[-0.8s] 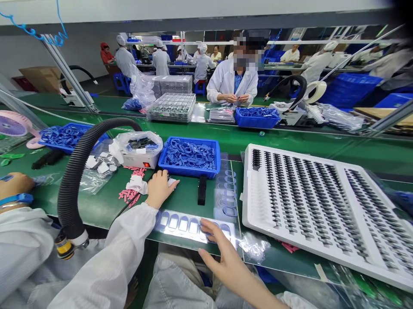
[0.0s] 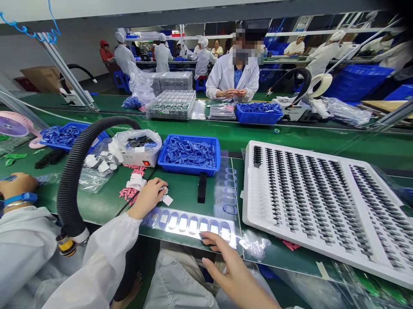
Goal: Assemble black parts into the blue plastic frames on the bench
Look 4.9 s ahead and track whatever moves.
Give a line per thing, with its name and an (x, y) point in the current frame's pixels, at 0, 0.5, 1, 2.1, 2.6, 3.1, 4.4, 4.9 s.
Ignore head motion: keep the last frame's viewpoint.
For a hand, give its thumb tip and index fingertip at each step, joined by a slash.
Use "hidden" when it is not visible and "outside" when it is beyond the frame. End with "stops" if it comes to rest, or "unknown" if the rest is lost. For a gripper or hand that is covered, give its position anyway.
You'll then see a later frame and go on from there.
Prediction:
white ridged foam strip: (265, 185) (265, 185) (265, 185) (265, 185) (265, 185) (265, 185) hidden (327, 176)
bunch of small white cards: (165, 197) (164, 200) (159, 200) (154, 191) stops
left hand: (166, 187)/(168, 185) (171, 196)/(168, 191) (160, 190)/(164, 186) (187, 236)/(192, 210) (220, 249)/(229, 214) (283, 222)/(277, 202) (282, 215)/(299, 218) (270, 213)/(281, 210)
right hand: (208, 258)/(202, 235) (206, 262)/(200, 243) (209, 266)/(204, 249) (271, 247)/(256, 232) (275, 189)/(261, 190) (285, 147)/(269, 148) unknown

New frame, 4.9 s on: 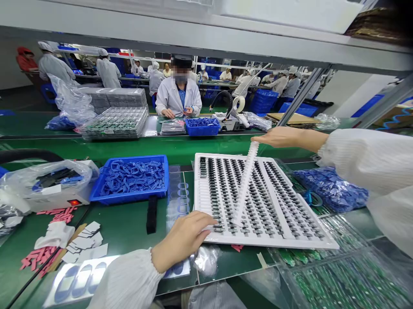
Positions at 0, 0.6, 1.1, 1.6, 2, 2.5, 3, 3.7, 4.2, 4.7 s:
white ridged foam strip: (246, 181) (257, 192) stops
left hand: (209, 230)/(218, 224) (228, 232)/(226, 237) (230, 236)/(227, 241) (227, 238)/(226, 242) (228, 237)/(226, 241) (224, 231)/(223, 242) (231, 231)/(226, 238) (226, 233)/(224, 240) (231, 232)/(229, 235) (210, 224)/(220, 217)
right hand: (263, 134)/(255, 138) (230, 154)/(226, 156) (218, 155)/(214, 158) (217, 155)/(213, 159) (217, 156)/(213, 159) (218, 155)/(213, 158) (219, 154)/(214, 157) (217, 154)/(213, 159) (218, 153)/(211, 157) (223, 159)/(218, 160)

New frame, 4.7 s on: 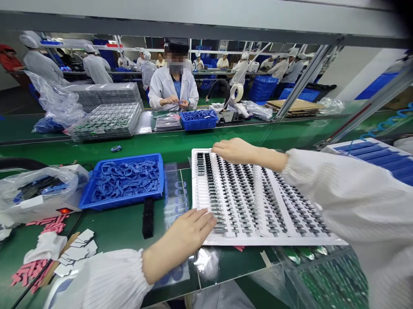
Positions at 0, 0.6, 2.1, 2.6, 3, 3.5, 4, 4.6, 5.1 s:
white ridged foam strip: (217, 184) (218, 184) (282, 189) stops
stack of black parts: hidden hidden hidden hidden (217, 222) (208, 262) outside outside outside
left hand: (209, 229)/(219, 221) (212, 242)/(224, 234) unknown
right hand: (220, 155)/(216, 157) (229, 227)/(228, 228) (225, 230)/(224, 229) (223, 231)/(221, 228) (223, 229)/(222, 227) outside (221, 218)/(220, 215) (220, 218)/(219, 218) outside

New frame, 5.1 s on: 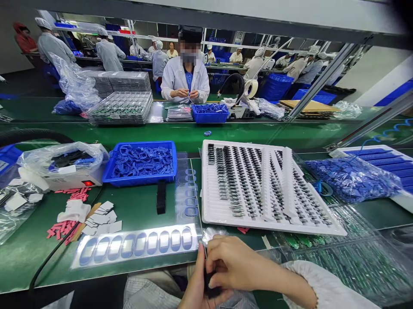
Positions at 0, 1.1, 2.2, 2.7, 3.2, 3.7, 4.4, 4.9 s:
stack of black parts: (210, 282) (213, 288) (202, 265) (205, 262) (196, 266) (185, 268) (168, 287) (133, 259)
left hand: (203, 242)/(221, 262) (201, 243)/(226, 269) (194, 232)/(208, 247) (198, 236)/(210, 245) (181, 237)/(199, 234) (168, 241)/(197, 239) (179, 289)/(197, 255) (137, 247)/(159, 233)
right hand: (212, 294)/(211, 282) (217, 302)/(215, 287) (215, 241)/(215, 238) (203, 259)/(200, 249) (191, 281)/(176, 237) (180, 282)/(172, 239) (177, 281)/(156, 259) (151, 261)/(145, 250)

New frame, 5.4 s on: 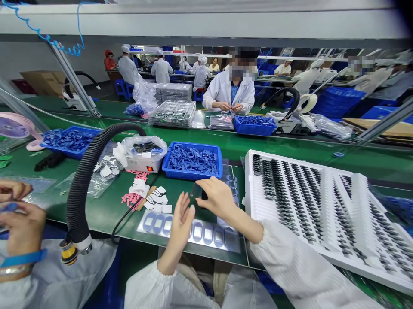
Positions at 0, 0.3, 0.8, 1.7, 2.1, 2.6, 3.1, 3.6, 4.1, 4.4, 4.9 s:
stack of black parts: hidden hidden hidden (274, 195) (274, 192) (260, 256) (244, 253) (254, 254) (242, 250) (239, 248) (239, 232)
left hand: (192, 205)/(185, 191) (190, 196)/(189, 184) (191, 193)/(192, 182) (198, 199)/(194, 187) (231, 234)/(237, 223) (269, 250)/(274, 239) (237, 227)/(261, 250) (239, 225)/(263, 244) (230, 222)/(251, 239) (227, 222)/(247, 236) (224, 211)/(239, 222)
right hand: (198, 197)/(196, 184) (196, 191)/(195, 181) (199, 188)/(198, 179) (276, 196)/(272, 194) (274, 193)/(272, 191) (261, 259)/(259, 259) (273, 188)/(271, 187) (262, 263)/(261, 254) (261, 172)/(260, 171) (259, 171)/(259, 171) (249, 231)/(247, 227)

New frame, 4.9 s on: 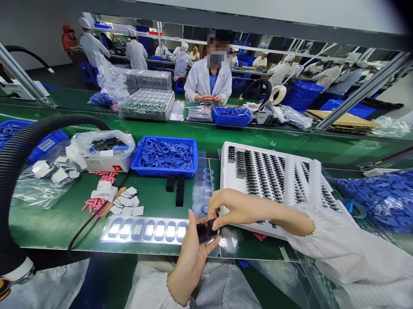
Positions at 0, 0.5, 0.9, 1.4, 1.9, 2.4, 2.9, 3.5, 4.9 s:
stack of black parts: (206, 231) (209, 234) (206, 237) (203, 227) (202, 229) (201, 237) (203, 235) (204, 242) (177, 228)
left hand: (195, 210)/(209, 219) (200, 214)/(212, 226) (199, 214)/(209, 224) (196, 208)/(205, 214) (198, 216)/(204, 215) (198, 220)/(208, 219) (194, 220)/(202, 211) (209, 238)/(216, 219) (162, 220)/(186, 210)
right hand: (214, 230)/(214, 226) (206, 231)/(205, 228) (234, 159)/(234, 157) (221, 188)/(219, 182) (207, 230)/(197, 219) (202, 228)/(196, 225) (198, 253)/(184, 218) (195, 256)/(182, 225) (190, 233)/(175, 235)

